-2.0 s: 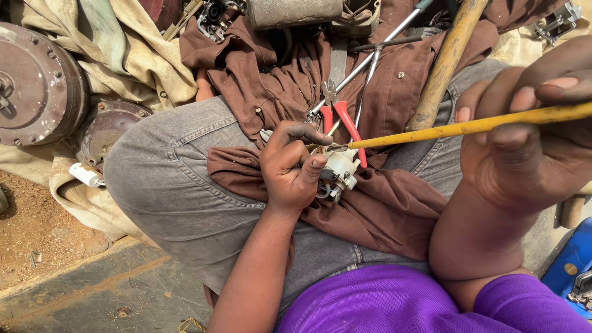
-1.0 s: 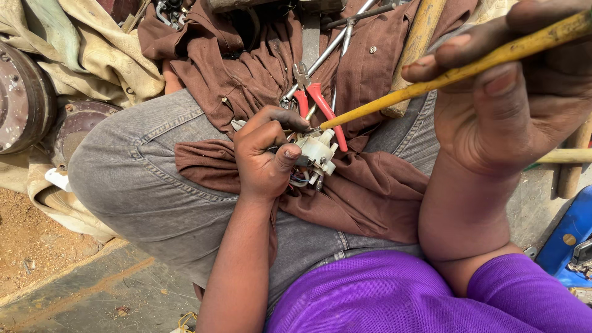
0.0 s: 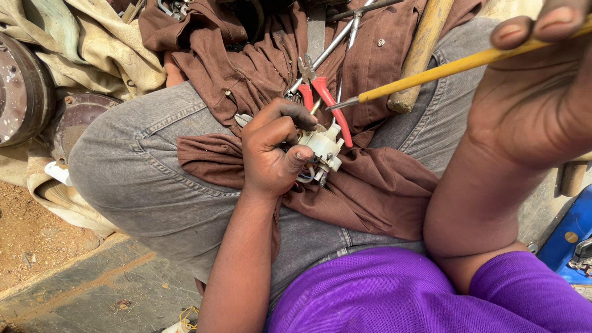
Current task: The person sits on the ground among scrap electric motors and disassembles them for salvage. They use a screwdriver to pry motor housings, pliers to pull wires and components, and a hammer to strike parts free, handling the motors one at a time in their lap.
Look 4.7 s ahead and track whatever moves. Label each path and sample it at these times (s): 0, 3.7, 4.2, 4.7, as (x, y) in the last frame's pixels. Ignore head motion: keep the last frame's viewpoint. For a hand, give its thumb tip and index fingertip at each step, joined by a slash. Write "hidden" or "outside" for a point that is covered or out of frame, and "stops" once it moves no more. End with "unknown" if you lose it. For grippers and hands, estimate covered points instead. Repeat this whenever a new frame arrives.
long yellow screwdriver with green handle: (472, 61) (390, 57) (381, 78) (366, 116)
small motor with white plastic gearbox: (316, 154) (293, 155) (293, 161) (293, 169)
left hand: (310, 155)/(288, 149) (324, 143)/(332, 116) (341, 171)/(346, 112) (341, 155)/(343, 119)
right hand: (547, 30)/outside outside unknown

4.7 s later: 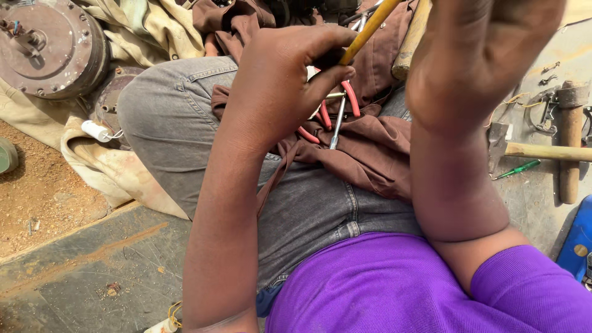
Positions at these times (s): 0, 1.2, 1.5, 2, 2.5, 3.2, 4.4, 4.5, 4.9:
long yellow screwdriver with green handle: (375, 23) (412, 21) (413, 30) (416, 27) (407, 37) (413, 42) (385, 108) (482, 78) (362, 124)
small motor with white plastic gearbox: (313, 85) (328, 91) (329, 88) (320, 112) (319, 106) (317, 100) (285, 96) (287, 98) (292, 111)
left hand: (353, 71)/(357, 31) (357, 87)/(365, 55) (362, 86)/(366, 56) (357, 87)/(364, 62) (358, 90)/(363, 57) (327, 115)/(331, 66) (303, 129)/(275, 50) (305, 132)/(280, 52) (311, 138)/(277, 87)
right hand: outside (427, 20)/outside (412, 27)/outside (424, 41)/outside (420, 22)/outside outside/(444, 4) (381, 123)/(396, 39) (414, 116)/(459, 28) (383, 139)/(389, 84)

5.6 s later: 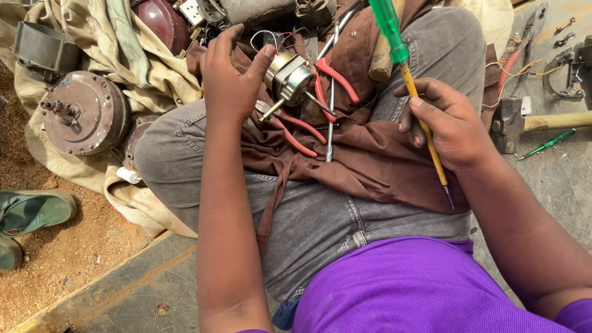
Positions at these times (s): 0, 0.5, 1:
long yellow screwdriver with green handle: (413, 94) (421, 88) (426, 85)
small motor with white plastic gearbox: (287, 78) (298, 79) (307, 106)
left hand: (273, 54)/(244, 32) (307, 132)/(287, 49) (289, 83)/(279, 72)
right hand: (418, 102)/(403, 95) (421, 92)/(409, 89) (428, 83)/(414, 81)

